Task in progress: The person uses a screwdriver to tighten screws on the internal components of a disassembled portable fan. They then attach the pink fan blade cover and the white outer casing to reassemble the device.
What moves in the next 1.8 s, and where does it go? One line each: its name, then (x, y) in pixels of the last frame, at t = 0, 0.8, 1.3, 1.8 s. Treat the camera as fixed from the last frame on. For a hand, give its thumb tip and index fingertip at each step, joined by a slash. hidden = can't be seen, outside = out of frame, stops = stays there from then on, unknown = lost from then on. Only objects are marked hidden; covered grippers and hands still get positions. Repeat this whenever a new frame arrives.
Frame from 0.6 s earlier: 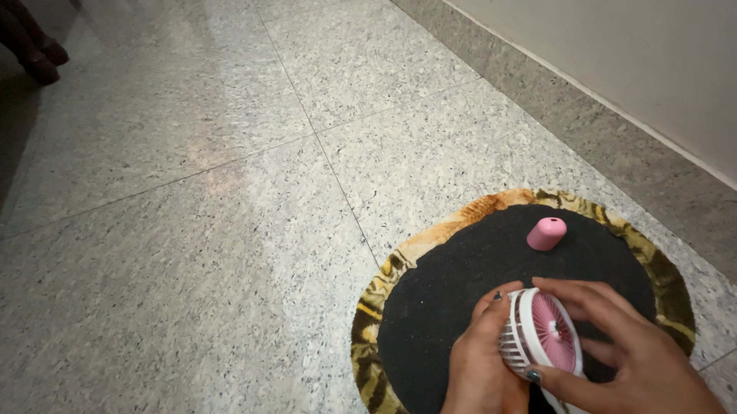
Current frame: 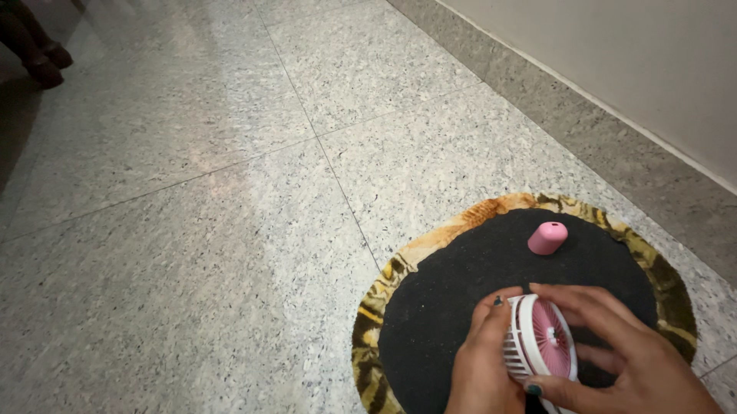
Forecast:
white and pink portable fan: (538, 342) (532, 343) (505, 345) (496, 345)
left hand: (494, 300)/(518, 290) (534, 349)/(518, 291) (446, 283)/(493, 304) (423, 282)/(486, 306)
right hand: (535, 380)/(537, 292) (564, 346)/(547, 297) (523, 366)/(515, 306) (522, 361)/(518, 312)

